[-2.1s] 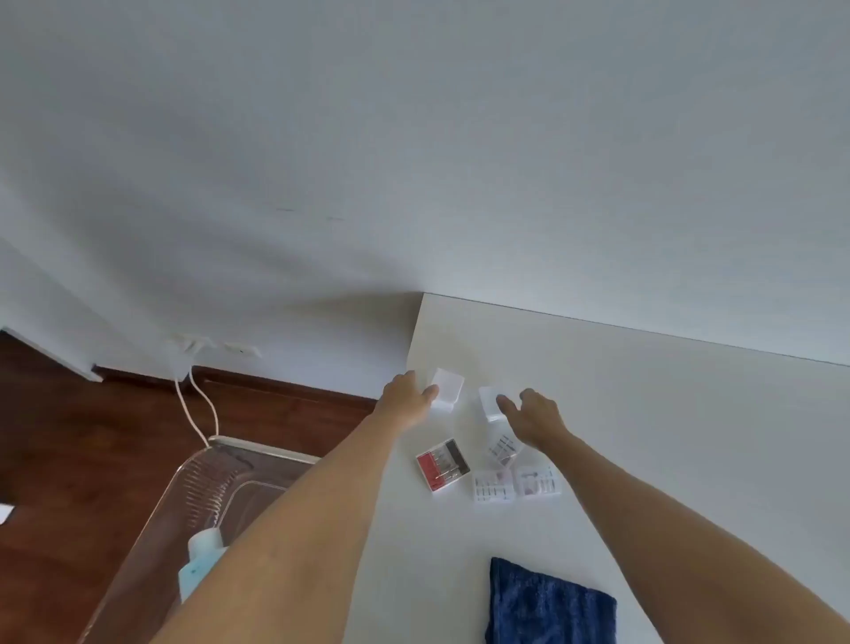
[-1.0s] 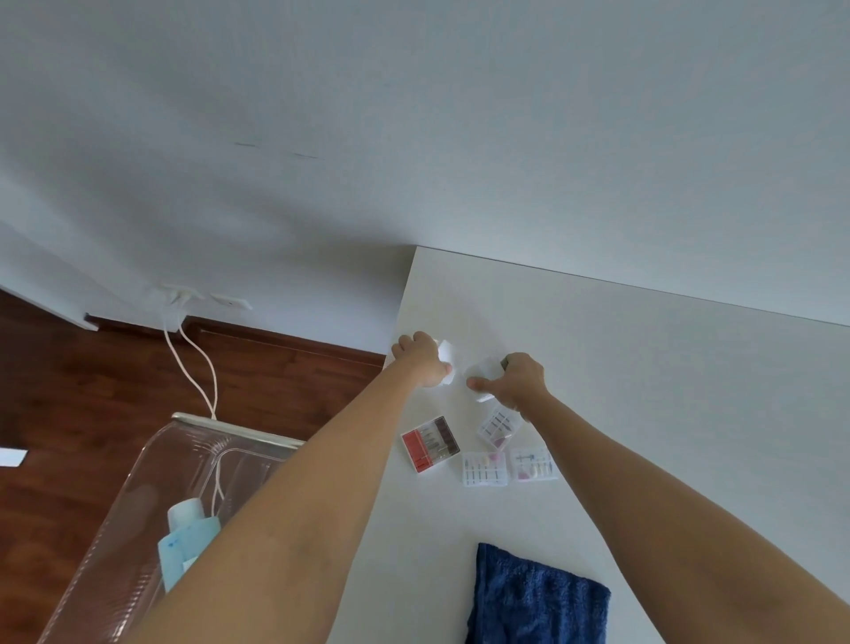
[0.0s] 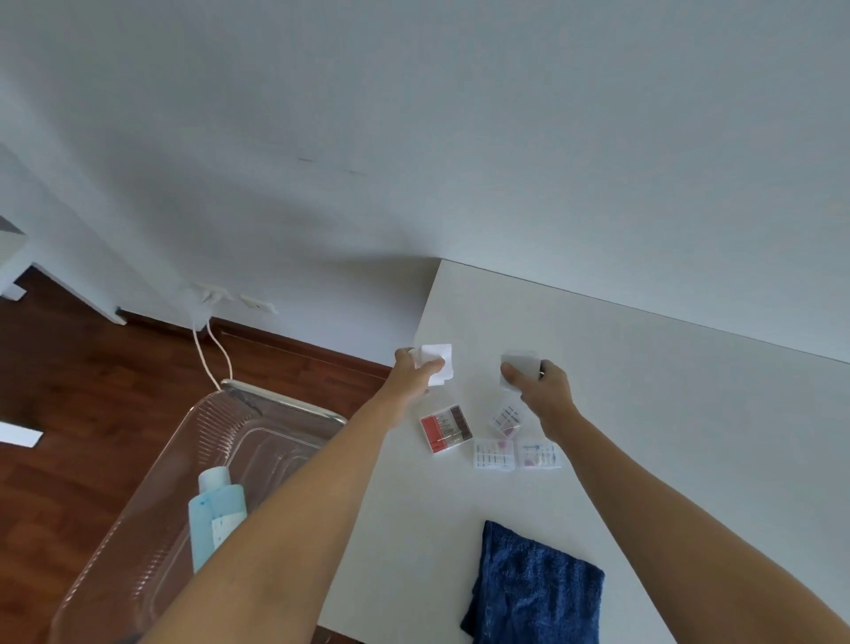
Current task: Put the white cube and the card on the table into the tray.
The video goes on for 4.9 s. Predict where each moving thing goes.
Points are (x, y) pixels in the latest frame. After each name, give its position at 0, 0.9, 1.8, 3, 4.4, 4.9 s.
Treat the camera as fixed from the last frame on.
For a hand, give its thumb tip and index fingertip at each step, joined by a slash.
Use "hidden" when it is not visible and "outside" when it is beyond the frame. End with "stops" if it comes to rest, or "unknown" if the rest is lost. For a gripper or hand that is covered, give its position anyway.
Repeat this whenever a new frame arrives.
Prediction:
white cube box: (436, 363) (253, 447) (260, 433) (249, 432) stops
white cube box: (519, 369) (292, 455) (286, 443) stops
red and black card case: (446, 429) (446, 429) (446, 429) (446, 429) (352, 459) (302, 468)
clear printed card case: (538, 454) (538, 454) (538, 454) (538, 454) (479, 464) (325, 463)
left hand: (441, 361)/(421, 353) (249, 449)/(254, 447) (258, 426)/(268, 428) (346, 455)/(331, 431) (370, 482)/(347, 457) (318, 479)/(297, 464)
right hand: (503, 367)/(517, 371) (292, 455)/(298, 453) (290, 441)/(299, 451) (420, 468)/(417, 460) (464, 480)/(478, 461) (318, 478)/(330, 454)

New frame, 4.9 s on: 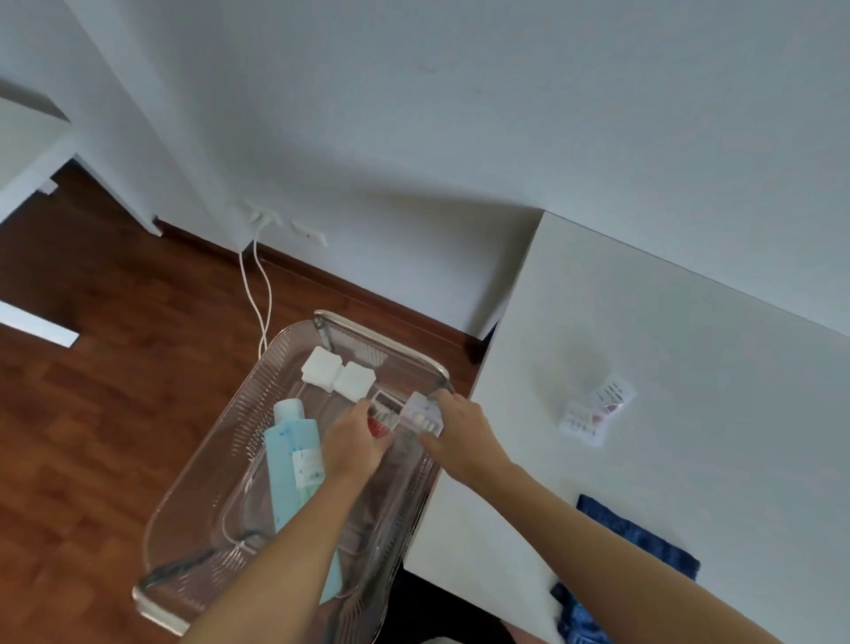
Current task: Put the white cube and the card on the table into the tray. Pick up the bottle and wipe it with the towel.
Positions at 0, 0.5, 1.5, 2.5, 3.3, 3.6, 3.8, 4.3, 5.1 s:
clear printed card case: (583, 424) (583, 424) hidden (537, 431) (372, 411) (380, 407) stops
clear printed card case: (611, 396) (611, 396) (611, 396) (602, 413) (402, 413) (402, 411) (402, 411) (407, 412) (413, 413)
light blue plastic bottle: (297, 485) (297, 485) (297, 485) (297, 485) (297, 485) (297, 485) (297, 485) (297, 485) (301, 504)
left hand: (400, 426)/(377, 408) (391, 416)/(372, 401) (449, 428)/(451, 399) (549, 446)/(551, 413) (381, 417)/(365, 410) (391, 416)/(377, 409) (390, 419)/(379, 406) (337, 444)/(326, 432) (285, 478)/(284, 471)
right hand: (416, 429)/(427, 405) (420, 429)/(417, 416) (576, 431)/(565, 412) (602, 430)/(609, 396) (425, 425)/(418, 414) (416, 420)/(414, 408) (415, 420)/(415, 407) (404, 431)/(404, 415) (319, 459)/(322, 470)

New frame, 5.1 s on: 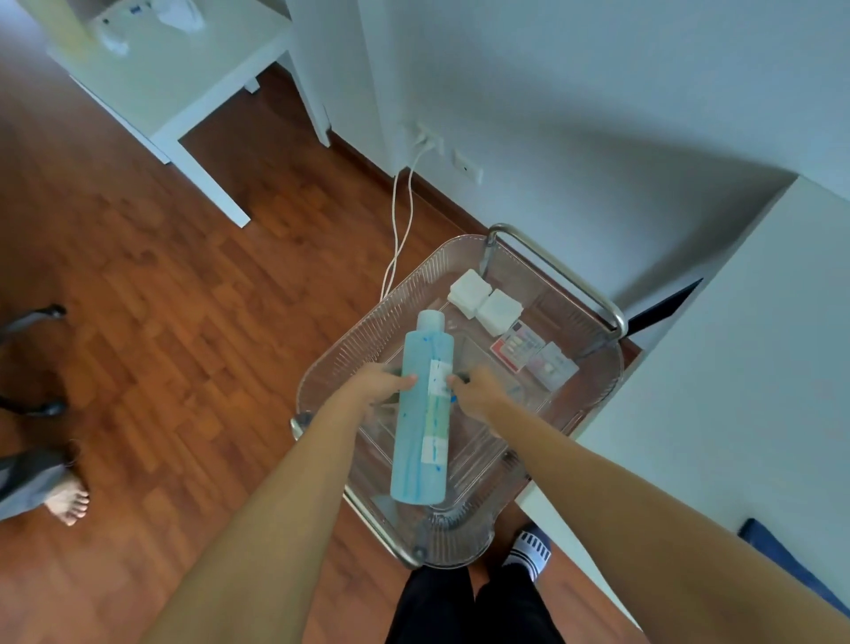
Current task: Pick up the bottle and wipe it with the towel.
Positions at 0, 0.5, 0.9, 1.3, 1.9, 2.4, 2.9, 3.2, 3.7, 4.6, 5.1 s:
light blue plastic bottle: (424, 412) (425, 409) (408, 350) (393, 345) (399, 358) (399, 358) (399, 358) (399, 358) (395, 358) stops
dark blue towel: (790, 568) (790, 568) (790, 568) (790, 568) (790, 568) (790, 568) outside (707, 620) (464, 389) (418, 395) (450, 385)
left hand: (417, 382)/(413, 377) (414, 382)/(405, 359) (391, 368)/(376, 322) (380, 375)/(364, 324) (390, 418)/(333, 360) (733, 610)/(714, 526) outside/(744, 613) (643, 602)/(618, 558) (377, 344)/(394, 292) (387, 341)/(401, 286) (385, 331)/(364, 298)
right hand: (451, 376)/(448, 389) (445, 385)/(446, 373) (434, 358)/(432, 324) (424, 363)/(421, 327) (502, 404)/(492, 349) (810, 598)/(801, 530) (816, 626)/outside (728, 569)/(741, 596) (478, 365)/(480, 340) (426, 396)/(408, 342) (469, 362)/(468, 328)

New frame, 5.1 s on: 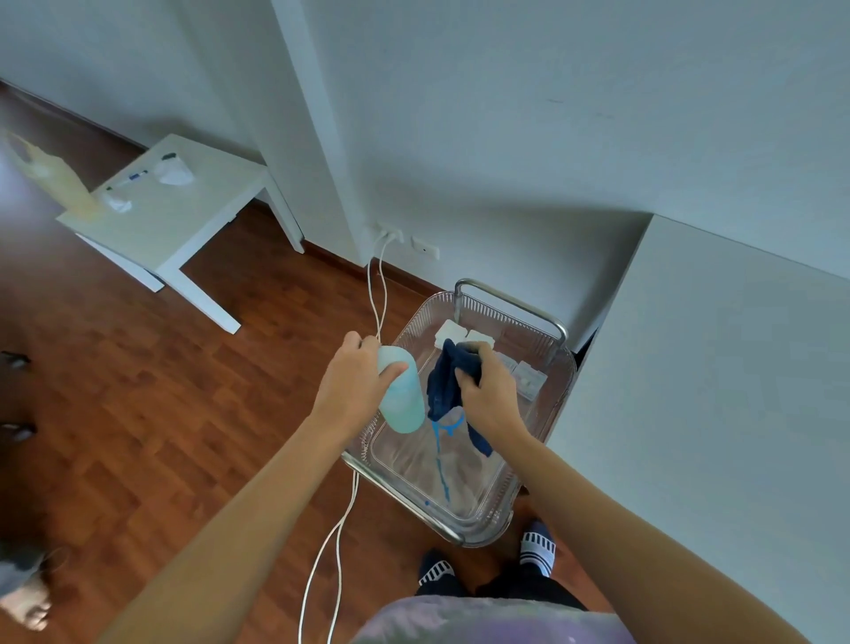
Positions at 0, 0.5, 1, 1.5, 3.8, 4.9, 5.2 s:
light blue plastic bottle: (401, 392) (397, 396) (400, 395) (394, 371) (360, 379) (399, 349) (390, 349)
dark blue towel: (453, 385) (419, 385) (440, 429) (399, 408) (410, 358) (461, 447) (469, 405)
left hand: (401, 359)/(380, 342) (397, 368)/(399, 341) (404, 359)/(392, 339) (404, 357)/(385, 352) (349, 343)/(338, 336) (355, 290)/(330, 263) (356, 284)/(316, 279)
right hand: (463, 369)/(457, 347) (422, 387)/(413, 357) (456, 393)/(456, 374) (392, 400)/(416, 360) (406, 336)/(384, 330) (474, 355)/(453, 373) (488, 353)/(461, 361)

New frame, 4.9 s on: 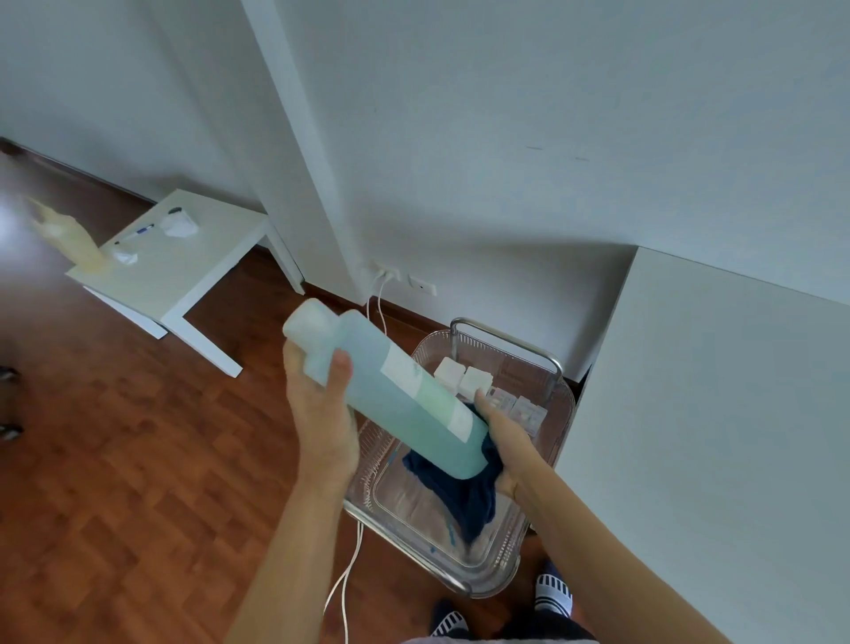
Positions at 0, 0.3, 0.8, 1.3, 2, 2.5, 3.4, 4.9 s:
light blue plastic bottle: (394, 393) (386, 392) (406, 401) (396, 400) (385, 345) (431, 409) (445, 419) (402, 354)
dark blue towel: (462, 489) (467, 445) (430, 385) (442, 400) (478, 437) (432, 326) (448, 287) (458, 495)
left hand: (346, 343)/(323, 315) (348, 335)/(311, 330) (394, 349)/(353, 326) (374, 357)/(337, 322) (363, 297)/(351, 282) (414, 343)/(427, 318) (447, 335)/(442, 318) (382, 328)/(391, 296)
right hand: (469, 394)/(450, 413) (482, 393)/(456, 401) (440, 358)/(420, 327) (452, 372)/(416, 349) (491, 368)/(454, 367) (432, 329)/(433, 260) (461, 302)/(432, 284) (483, 399)/(466, 420)

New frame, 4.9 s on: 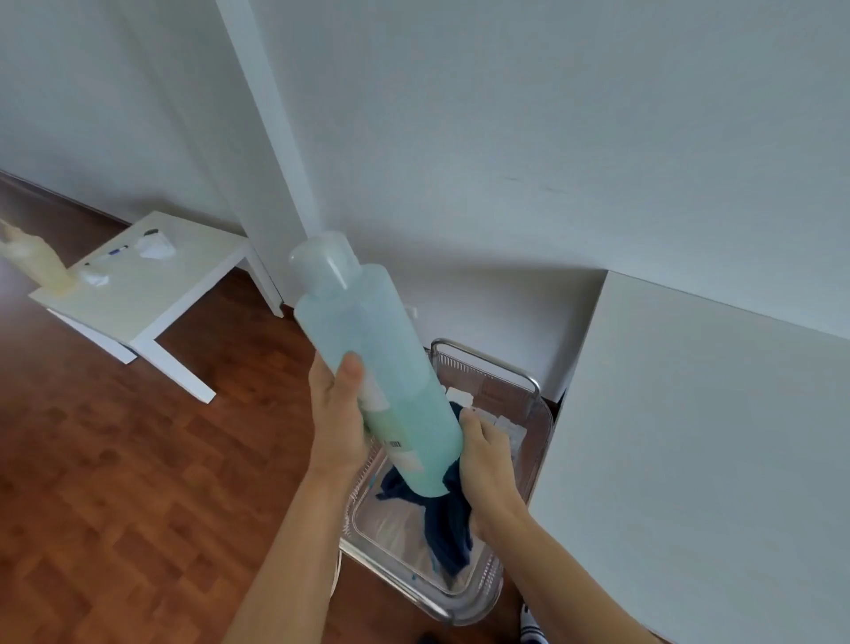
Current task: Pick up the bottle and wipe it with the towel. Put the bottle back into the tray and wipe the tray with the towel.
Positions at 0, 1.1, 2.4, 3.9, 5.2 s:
light blue plastic bottle: (384, 372) (391, 402) (476, 464) (504, 445) (504, 445)
dark blue towel: (441, 515) (515, 492) (486, 561) (456, 496) (397, 521)
left hand: (365, 345)/(373, 315) (423, 385)/(379, 378) (494, 500)/(452, 415) (340, 486)/(320, 476) (337, 487)/(327, 471)
right hand: (464, 417)/(448, 438) (540, 452)/(522, 457) (493, 486)/(495, 484) (462, 468)/(465, 451) (383, 553)/(364, 541)

